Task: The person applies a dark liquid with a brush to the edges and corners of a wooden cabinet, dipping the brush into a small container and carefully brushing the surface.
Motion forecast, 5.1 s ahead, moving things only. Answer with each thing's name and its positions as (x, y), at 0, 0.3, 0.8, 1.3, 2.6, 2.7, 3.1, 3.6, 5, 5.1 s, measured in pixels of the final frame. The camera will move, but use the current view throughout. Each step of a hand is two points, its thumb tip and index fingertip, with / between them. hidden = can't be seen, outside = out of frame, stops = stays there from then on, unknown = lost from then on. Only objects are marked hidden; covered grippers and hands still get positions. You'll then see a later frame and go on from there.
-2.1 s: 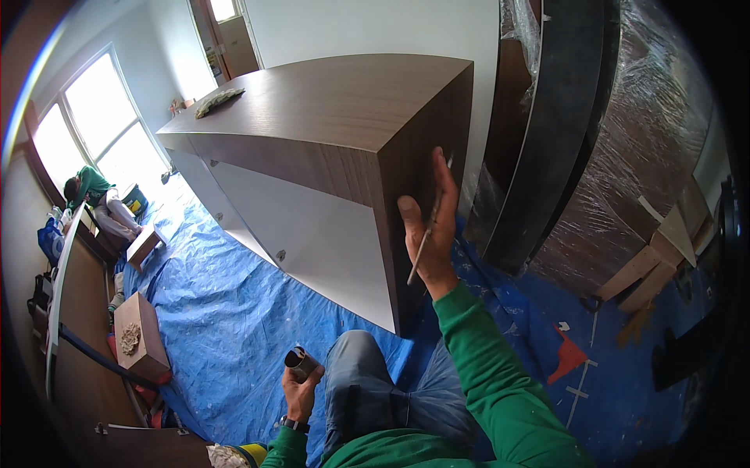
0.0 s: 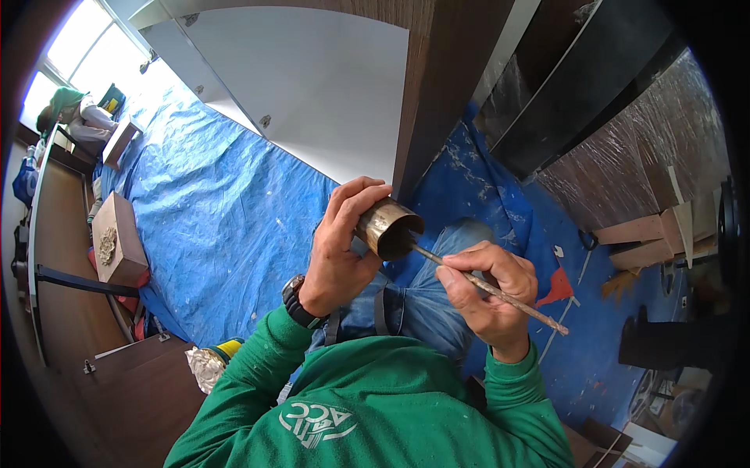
thin paintbrush: (486, 287) (485, 290) (486, 291) (490, 284) (484, 166) (482, 162) (480, 159) (478, 157) (473, 165) (472, 164)
left hand: (389, 241)/(388, 189) (385, 246)/(399, 197) (384, 249)/(398, 201) (381, 247)/(390, 196) outside outside outside outside outside outside
right hand: (445, 272)/(453, 265) (432, 269)/(438, 262) (430, 273)/(438, 265) (437, 271)/(441, 266) (439, 138)/(446, 131) (440, 134)/(445, 128) (441, 131)/(444, 125) (438, 131)/(441, 125) (435, 142)/(438, 133) (434, 139)/(437, 132)

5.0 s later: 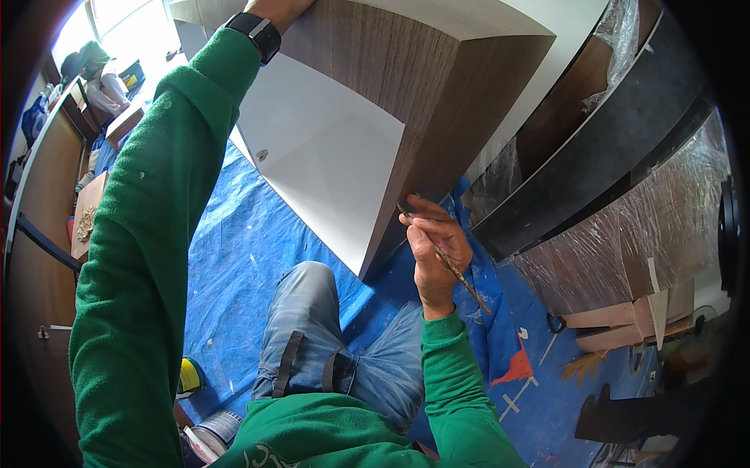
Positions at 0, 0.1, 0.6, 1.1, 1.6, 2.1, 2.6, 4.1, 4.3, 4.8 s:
right hand: (411, 229)/(416, 221) (411, 226)/(415, 220) (413, 220)/(417, 215) (410, 222)/(415, 216) (410, 226)/(413, 219) (407, 231)/(410, 224) (404, 233)/(407, 226) stops

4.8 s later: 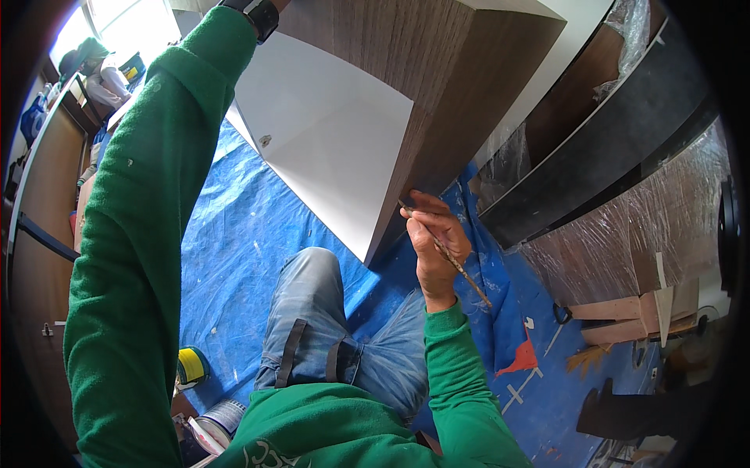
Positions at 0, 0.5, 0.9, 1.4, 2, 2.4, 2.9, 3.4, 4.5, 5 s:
right hand: (411, 223)/(415, 216) (410, 229)/(413, 221) (410, 228)/(414, 222) (409, 231)/(414, 224) (406, 231)/(410, 224) (406, 233)/(407, 226) (402, 234)/(406, 226) (401, 234)/(405, 225) (400, 236)/(403, 229) (398, 237)/(401, 231)

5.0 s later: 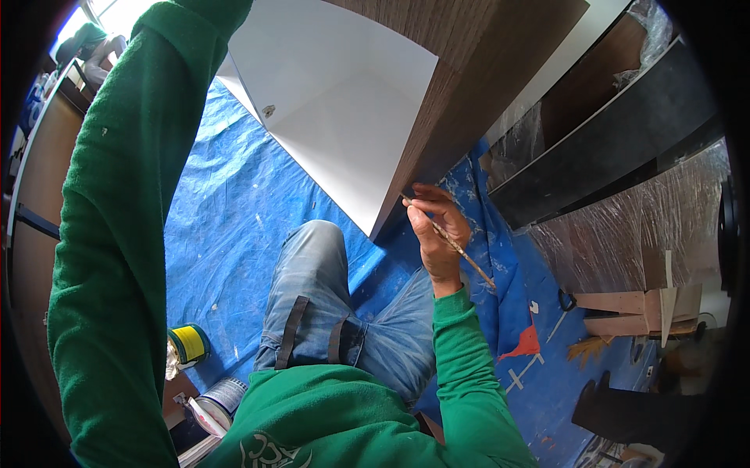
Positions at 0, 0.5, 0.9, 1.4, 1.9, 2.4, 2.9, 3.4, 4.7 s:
thin paintbrush: (449, 240) (449, 241) (456, 250) (467, 230) (442, 204) (425, 228) (436, 217) (422, 220) (493, 365)
right hand: (411, 211)/(414, 205) (410, 213)/(414, 206) (422, 222)/(425, 216) (441, 195)/(472, 174) (404, 162)/(498, 131) (399, 206)/(467, 179) (413, 174)/(495, 140) (403, 198)/(461, 164) (498, 325)/(502, 319)

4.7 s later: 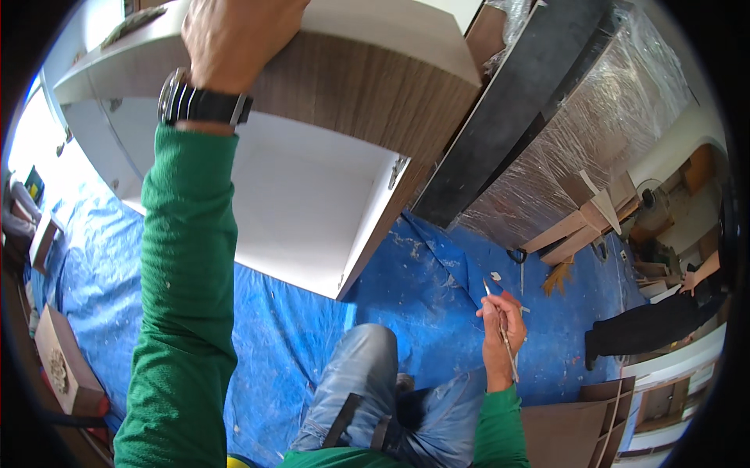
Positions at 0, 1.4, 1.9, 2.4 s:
thin paintbrush: (503, 332) (473, 346) (473, 338) (469, 328)
right hand: (488, 305)/(487, 300) (467, 321)/(471, 316) (465, 315)/(467, 312) (463, 311)/(458, 304)

